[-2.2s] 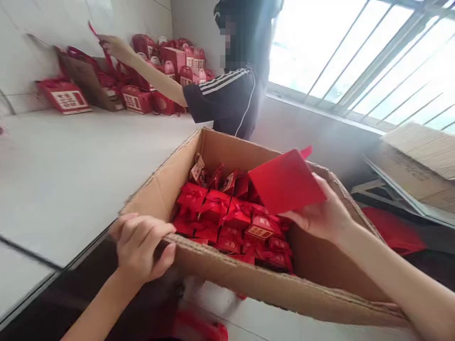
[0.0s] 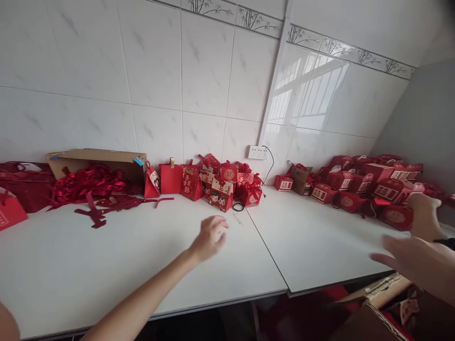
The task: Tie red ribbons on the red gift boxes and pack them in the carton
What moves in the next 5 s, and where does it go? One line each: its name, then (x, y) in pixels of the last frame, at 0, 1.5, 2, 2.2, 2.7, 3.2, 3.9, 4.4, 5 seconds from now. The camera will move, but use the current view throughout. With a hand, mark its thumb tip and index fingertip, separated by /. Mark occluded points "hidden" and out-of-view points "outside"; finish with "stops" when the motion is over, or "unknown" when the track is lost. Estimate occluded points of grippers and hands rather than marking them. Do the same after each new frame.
red and cream gift box with cartoon couple and strap: (218, 193) (197, 284) (226, 285) (224, 284) (228, 288) stops
left hand: (224, 235)/(229, 232) (220, 252)/(224, 230) (220, 257)/(214, 257) (219, 257)/(212, 244) (223, 249)/(231, 238) (222, 251)/(232, 237) (224, 250)/(215, 223) (222, 251)/(217, 237) (222, 252)/(227, 250)

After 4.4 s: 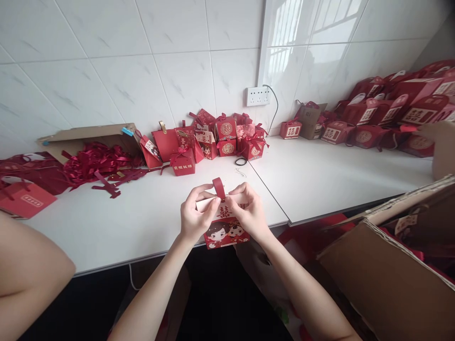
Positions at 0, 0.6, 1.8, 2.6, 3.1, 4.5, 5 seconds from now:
red and cream gift box with cartoon couple and strap: (226, 224) (226, 225) (234, 215) (296, 235) hidden hidden hidden
left hand: (219, 199)/(213, 188) (218, 199)/(223, 198) (218, 221)/(201, 189) (275, 201)/(270, 212) (392, 274)/(419, 262) (237, 195)/(245, 190) (175, 177)/(170, 175)
right hand: (226, 197)/(233, 200) (227, 199)/(232, 198) (252, 201)/(250, 195) (327, 242)/(326, 252) unknown

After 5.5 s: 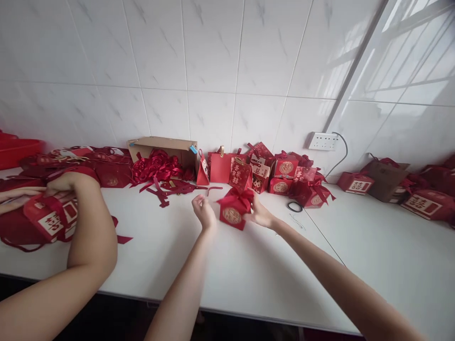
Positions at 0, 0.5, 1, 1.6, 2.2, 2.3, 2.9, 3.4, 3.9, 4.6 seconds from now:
red gift box with gold emblem and ribbon bow: (234, 209) (294, 274) (303, 280) (300, 287) (304, 290) (303, 290) (303, 289) (302, 282) (362, 310) hidden
left hand: (205, 198)/(203, 194) (279, 246)/(276, 240) (279, 251)/(275, 256) (285, 251)/(278, 259) (269, 248)/(255, 266) (268, 247)/(254, 265) (269, 247)/(257, 266) (262, 263)/(256, 242) (314, 274)/(301, 267) unknown
right hand: (244, 215)/(245, 188) (313, 288)/(314, 236) (285, 304)/(275, 292) (310, 258)/(320, 281) (300, 241)/(312, 262) (303, 244)/(317, 265) (318, 260)/(304, 253) (296, 300)/(298, 235) (326, 322)/(366, 273) unknown

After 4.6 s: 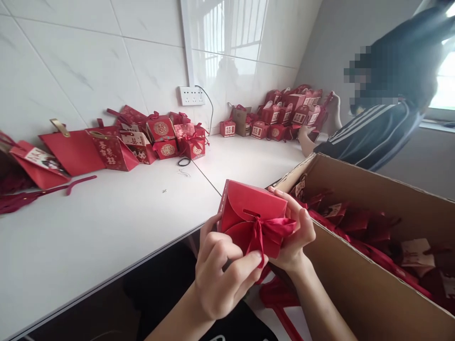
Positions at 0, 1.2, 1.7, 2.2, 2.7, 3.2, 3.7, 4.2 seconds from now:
red gift box with gold emblem and ribbon bow: (252, 221) (251, 215) (262, 213) (268, 221) (272, 223) (259, 222) (256, 223) (248, 219)
left hand: (254, 252)/(260, 255) (225, 191)/(221, 190) (220, 195)/(222, 190) (248, 228)/(249, 230) (267, 253)/(274, 255) (230, 196)/(232, 178) (229, 209)/(233, 185) (231, 213)/(226, 219)
right hand: (245, 235)/(306, 215) (269, 193)/(256, 200) (263, 226)/(277, 187) (261, 245)/(306, 202) (267, 246)/(326, 213) (261, 253)/(304, 193) (255, 255)/(291, 191) (249, 248)/(275, 188)

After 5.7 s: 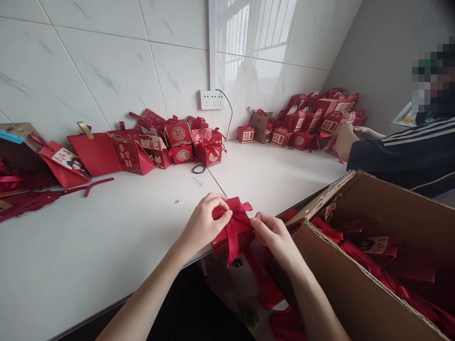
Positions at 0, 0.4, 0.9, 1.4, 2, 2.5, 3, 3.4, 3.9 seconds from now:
right hand: (249, 215)/(261, 233) (253, 223)/(252, 251) (248, 222)/(243, 250) (239, 233)/(248, 253) (244, 233)/(253, 250) (237, 249)/(232, 277) (228, 241)/(224, 268) (223, 249)/(226, 280) (275, 220)/(255, 245)

